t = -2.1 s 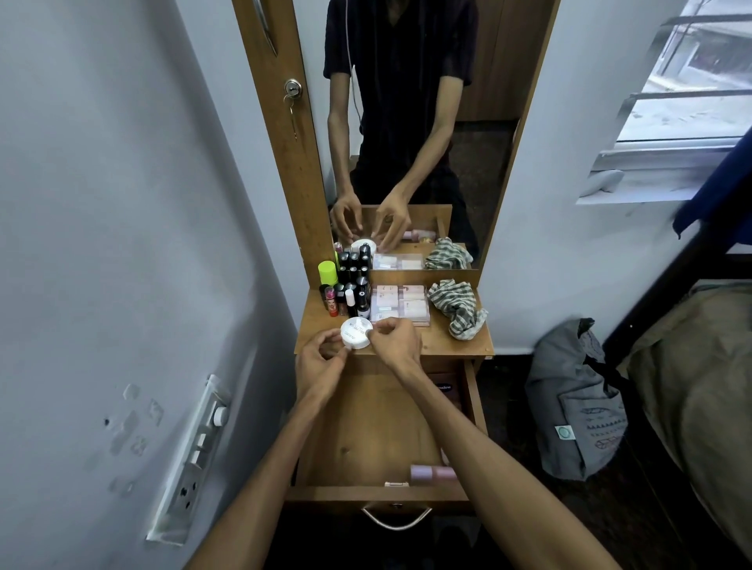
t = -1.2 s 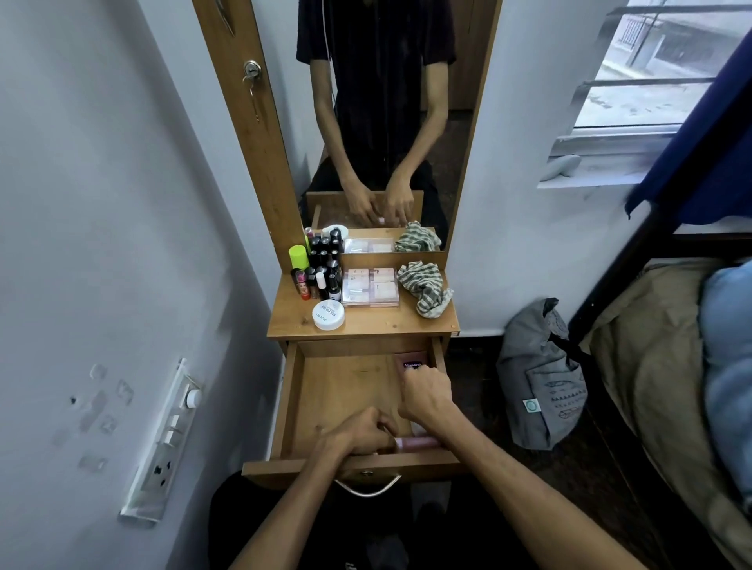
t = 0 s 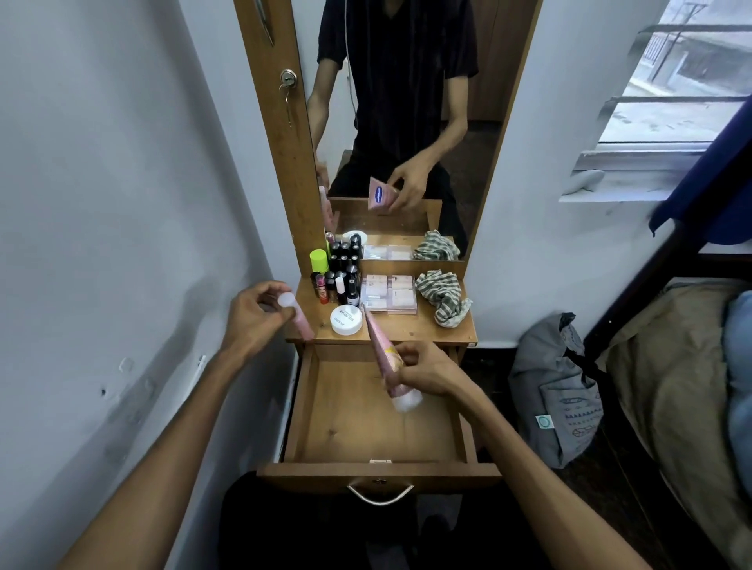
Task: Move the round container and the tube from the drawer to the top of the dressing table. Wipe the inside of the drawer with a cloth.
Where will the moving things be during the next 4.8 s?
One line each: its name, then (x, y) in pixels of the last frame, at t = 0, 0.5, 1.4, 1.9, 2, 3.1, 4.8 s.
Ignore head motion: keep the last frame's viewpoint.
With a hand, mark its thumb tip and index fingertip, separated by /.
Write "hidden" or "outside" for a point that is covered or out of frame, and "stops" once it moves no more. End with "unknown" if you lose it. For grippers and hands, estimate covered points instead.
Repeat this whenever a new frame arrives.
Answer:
pink lotion tube: (388, 358) (325, 278) (310, 291) (314, 296) stops
small pink bottle with pale cap: (296, 316) (295, 301) stops
green and white striped cloth: (443, 296) (443, 296) (443, 296) (443, 296) (443, 296) (416, 383) (333, 444)
left hand: (294, 312)/(290, 293) (297, 293)/(296, 277) (291, 293)/(290, 270) (283, 304)/(273, 274) (274, 307)/(268, 282) (307, 408)/(301, 391) (301, 400)/(301, 391)
right hand: (387, 385)/(387, 356) (315, 310)/(326, 286) (301, 302)/(321, 277) (373, 309)/(379, 289) (404, 299)/(410, 279) (413, 389)/(428, 366) (327, 433)/(325, 424)

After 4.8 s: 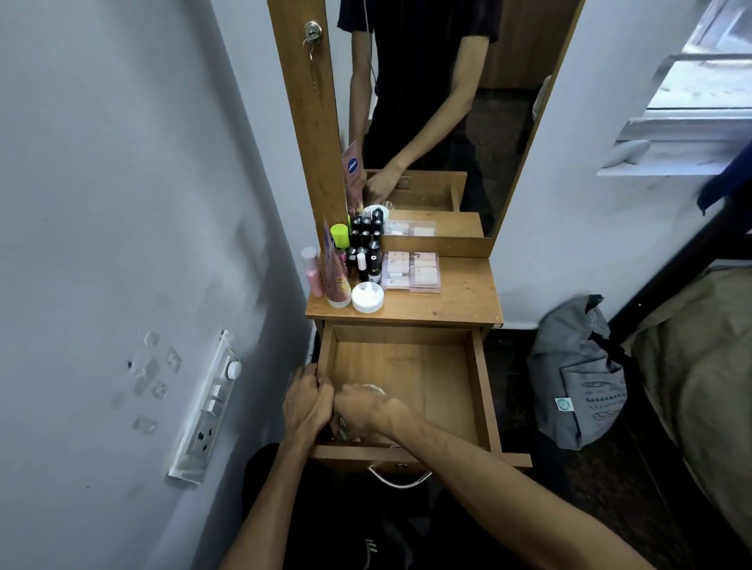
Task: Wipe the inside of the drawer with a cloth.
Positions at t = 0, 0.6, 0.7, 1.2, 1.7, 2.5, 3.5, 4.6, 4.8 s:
green and white striped cloth: (353, 421) (429, 381) (426, 387) (407, 411) (340, 421) (342, 337) (403, 420) (444, 344) (447, 345)
left hand: (321, 377)/(321, 368) (323, 375)/(321, 368) (324, 375)/(322, 368) (323, 376)/(322, 370) (322, 377)/(323, 372) (302, 371)/(323, 366) (326, 373)/(325, 366) (324, 378)/(322, 363) (327, 381)/(326, 365)
right hand: (347, 410)/(344, 401) (441, 371)/(433, 360) (436, 380)/(431, 364) (417, 413)/(419, 404) (354, 426)/(354, 419) (333, 351)/(343, 337) (397, 396)/(406, 390) (450, 329)/(465, 331) (455, 344)/(467, 332)

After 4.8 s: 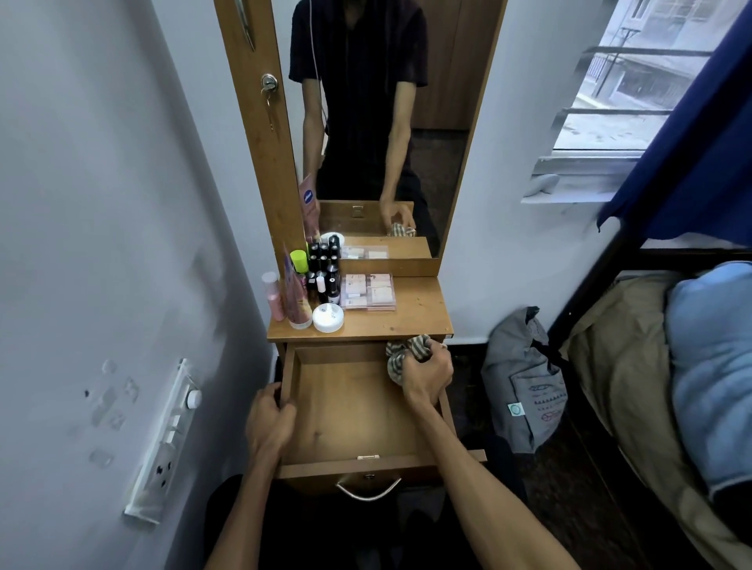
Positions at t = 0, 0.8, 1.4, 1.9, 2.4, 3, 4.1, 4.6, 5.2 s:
green and white striped cloth: (404, 356) (446, 446) (313, 478) (259, 517) (382, 527) (492, 450) (301, 425) (394, 450) (428, 501)
left hand: (291, 403)/(289, 387) (289, 404)/(286, 388) (286, 400)/(287, 390) (288, 410)/(285, 412) stops
right hand: (411, 355)/(421, 343) (465, 434)/(456, 425) (329, 511)/(322, 478) (306, 533)/(279, 500) (413, 553)/(400, 510) (497, 437)/(495, 404) (316, 432)/(308, 424) (400, 430)/(406, 427) (415, 443)/(401, 444)

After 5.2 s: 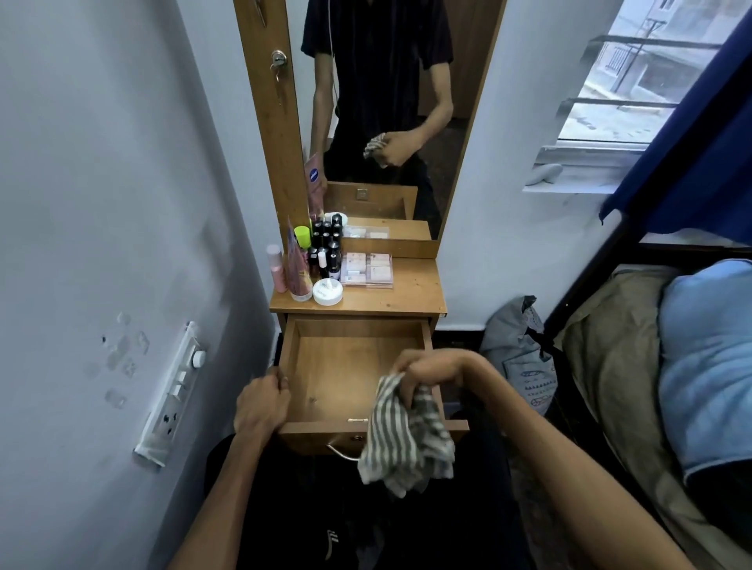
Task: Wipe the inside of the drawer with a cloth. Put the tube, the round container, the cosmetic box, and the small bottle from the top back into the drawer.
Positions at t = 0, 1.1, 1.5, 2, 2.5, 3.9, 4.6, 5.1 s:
round white cream jar: (328, 291) (328, 291) (328, 291) (328, 291) (328, 291) (328, 291) (326, 289) (309, 343)
pink lotion tube: (297, 268) (297, 268) (297, 268) (293, 257) (304, 257) (305, 381) stops
green and white striped cloth: (403, 437) (412, 273) stops
left hand: (284, 376)/(282, 379) (283, 375)/(282, 375) (283, 373)/(280, 373) (282, 375)/(281, 374) (281, 373)/(279, 374) (304, 391)/(282, 375) stops
right hand: (400, 403)/(388, 405) (421, 269)/(425, 259) (400, 266)/(407, 260) (271, 259)/(301, 248) (306, 245)/(313, 256) (316, 376)/(323, 371) (306, 290)/(340, 277) (297, 354)/(320, 341)

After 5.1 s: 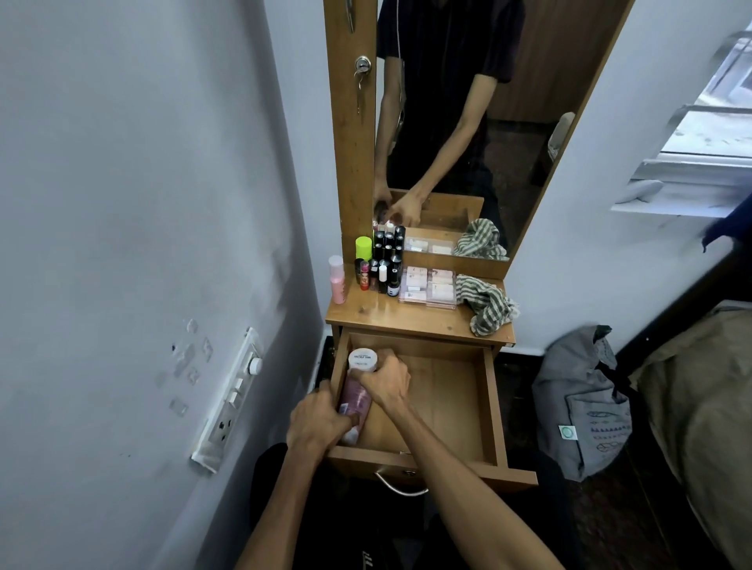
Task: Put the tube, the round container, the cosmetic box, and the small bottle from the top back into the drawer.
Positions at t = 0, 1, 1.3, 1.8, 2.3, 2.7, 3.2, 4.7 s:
small pink bottle with pale cap: (337, 280) (342, 286) (372, 356) (397, 383) (367, 425) (375, 420) stops
flat clear pink cosmetic box: (428, 287) (428, 287) (428, 287) (428, 287) (428, 287) (428, 287) (428, 287) (430, 345)
left hand: (357, 411)/(332, 391) (355, 410)/(329, 391) (356, 407)/(330, 388) (351, 407)/(332, 365) stops
right hand: (351, 371)/(374, 360) (346, 278)/(350, 267) (378, 339)/(383, 337) (403, 369)/(402, 366) (365, 424)/(362, 416) (376, 403)/(382, 395) (393, 364)/(395, 362) (440, 359)/(438, 363)

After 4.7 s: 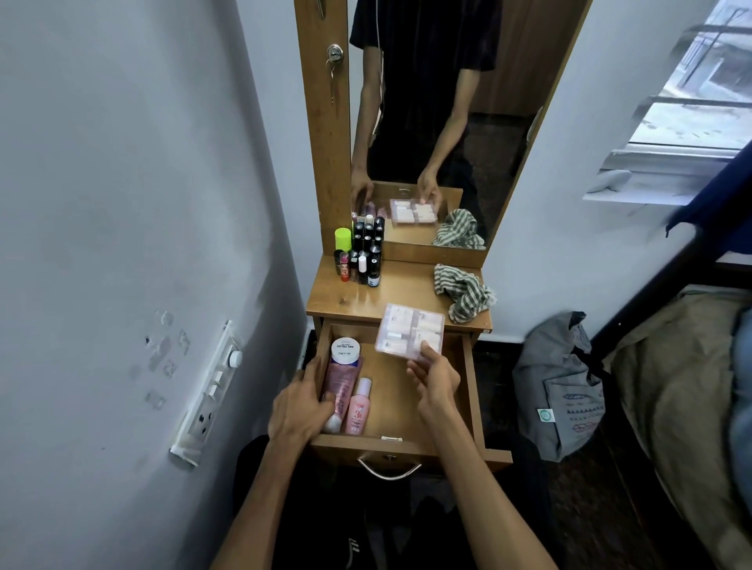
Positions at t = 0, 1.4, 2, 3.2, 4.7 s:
flat clear pink cosmetic box: (410, 333) (397, 367) stops
small dark bottle with black cap: (374, 273) (374, 273) (374, 273) (375, 268) (377, 390)
right hand: (419, 346)/(418, 350) (409, 380)/(425, 381) (412, 360)/(410, 358) (376, 265)/(377, 258) (378, 386)/(378, 386)

